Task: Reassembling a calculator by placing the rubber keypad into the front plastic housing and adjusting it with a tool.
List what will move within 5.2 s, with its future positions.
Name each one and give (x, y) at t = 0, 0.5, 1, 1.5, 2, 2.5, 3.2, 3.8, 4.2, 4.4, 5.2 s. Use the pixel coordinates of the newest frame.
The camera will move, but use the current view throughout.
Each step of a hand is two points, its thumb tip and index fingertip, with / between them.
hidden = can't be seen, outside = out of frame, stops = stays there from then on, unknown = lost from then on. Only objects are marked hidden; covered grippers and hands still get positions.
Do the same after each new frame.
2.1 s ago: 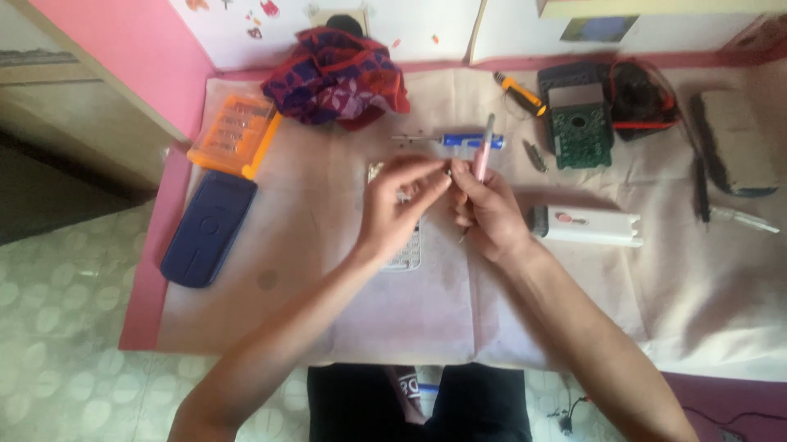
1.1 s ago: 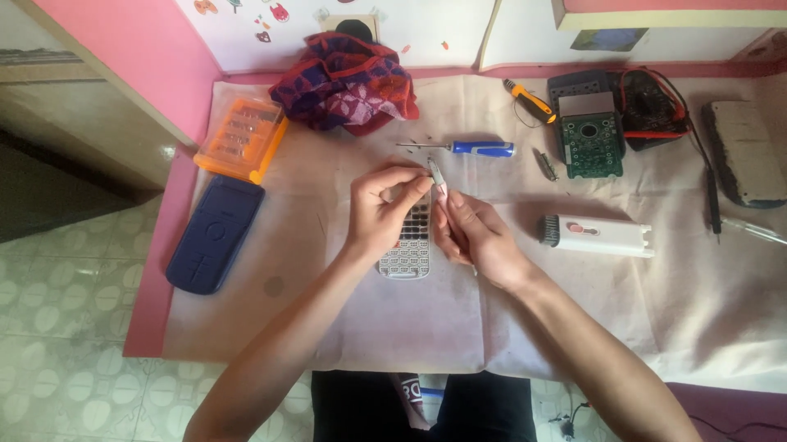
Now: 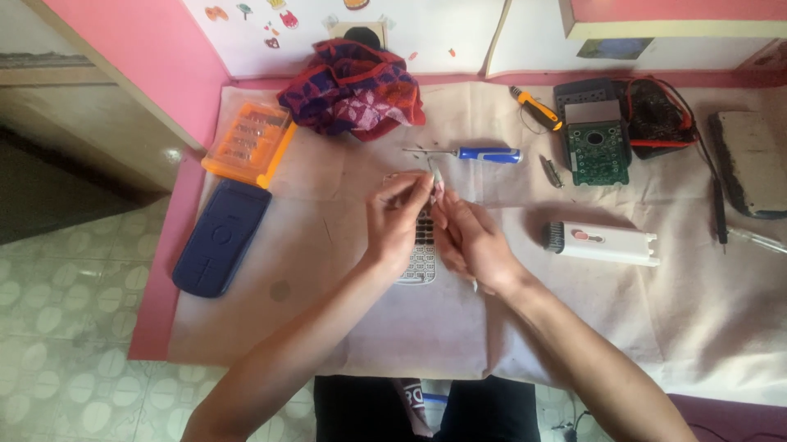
pink-handled small brush: (444, 211) (453, 221) (463, 236) (443, 210) (471, 189) (467, 199) (453, 226) (448, 238) (451, 241) (451, 243) (443, 253)
small black calculator key: hidden (394, 160) (417, 191) (410, 188) (427, 190) (420, 193) hidden hidden hidden hidden hidden
left hand: (434, 173)/(441, 176) (390, 162)/(398, 159) (415, 184)/(421, 189) (409, 180)/(414, 201) (419, 199)/(425, 196) (414, 200)/(418, 191) (394, 185)/(394, 194) (376, 168)/(377, 172) stops
right hand: (452, 190)/(437, 226) (455, 215)/(433, 243) (433, 212)/(428, 197) (409, 199)/(414, 183) (431, 189)/(433, 192) (421, 190)/(423, 195) (434, 219)/(418, 216) (429, 239)/(416, 236) (434, 242)/(419, 239) (441, 243)/(417, 238) (436, 247)/(436, 253)

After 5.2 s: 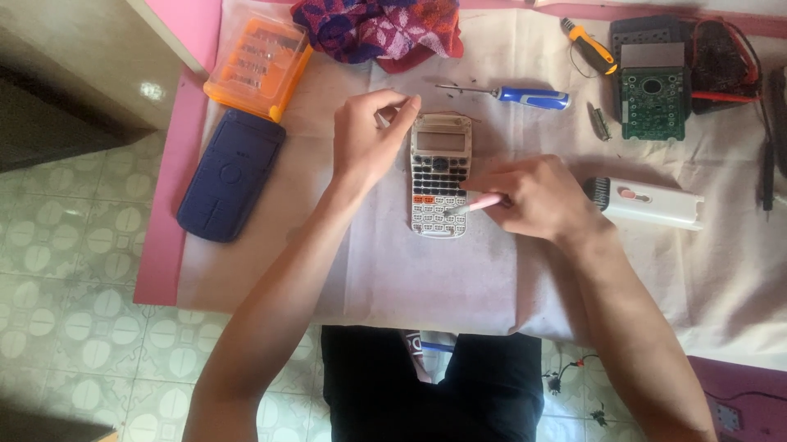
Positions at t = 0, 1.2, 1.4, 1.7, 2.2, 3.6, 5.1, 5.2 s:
pink-handled small brush: (489, 200) (506, 153) (509, 152) (510, 153) (512, 151) (514, 148) (516, 135) (521, 135)
left hand: (419, 100)/(419, 102) (460, 191)/(460, 187) (457, 190)/(458, 188) (459, 191)/(459, 190) (459, 194)/(460, 191) (457, 182)/(455, 181) (448, 116)/(451, 111) (460, 128)/(463, 123)
right hand: (482, 193)/(481, 200) (495, 167)/(495, 184) (496, 166)/(504, 190) (496, 165)/(513, 188) (496, 160)/(521, 184) (508, 170)/(488, 165) (533, 114)/(484, 118) (517, 121)/(480, 130)

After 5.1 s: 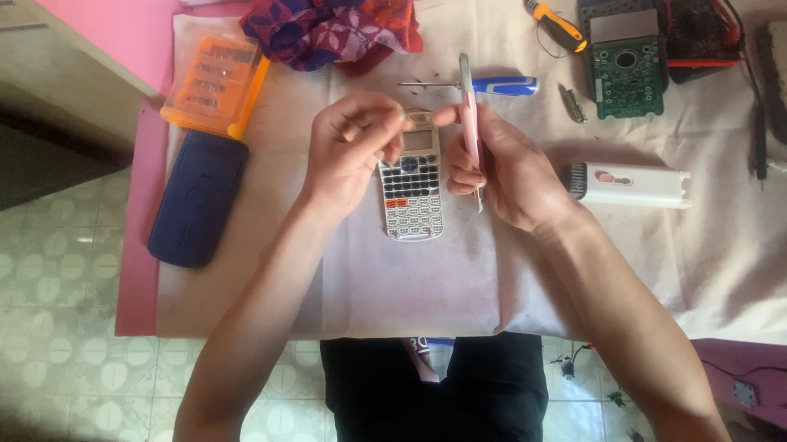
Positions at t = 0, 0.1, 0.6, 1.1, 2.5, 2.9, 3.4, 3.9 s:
pink-handled small brush: (471, 133) (476, 132) (476, 137) (469, 137) (415, 168) (416, 167) (421, 175) (482, 166)
left hand: (398, 120)/(401, 114) (413, 131)/(415, 125) (434, 141)/(433, 129) (433, 135)/(432, 121) (384, 126)/(386, 123) (382, 121)/(383, 119) (385, 127)/(384, 125) (401, 135)/(397, 121)
right hand: (483, 109)/(437, 118) (467, 119)/(435, 130) (432, 148)/(436, 154) (450, 128)/(446, 151) (422, 161)/(396, 174) (421, 161)/(400, 181) (427, 167)/(405, 191) (486, 158)/(457, 169)

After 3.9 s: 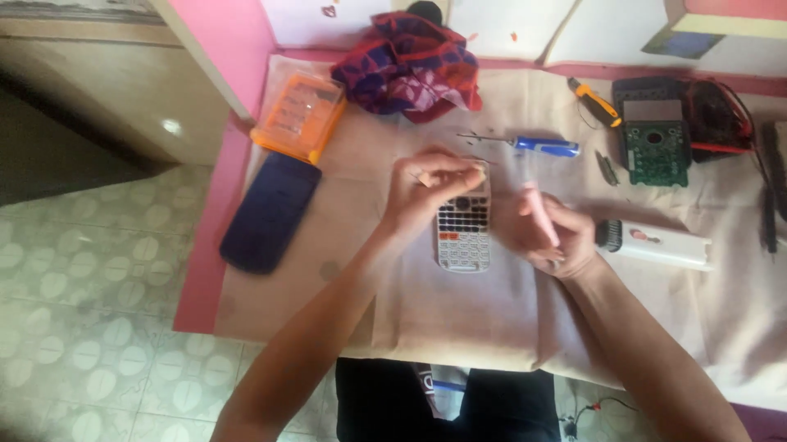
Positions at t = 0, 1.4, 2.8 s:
pink-handled small brush: (539, 211) (534, 211) (516, 222)
right hand: (542, 205)/(515, 211) (505, 198)/(538, 223) (495, 218)/(494, 216)

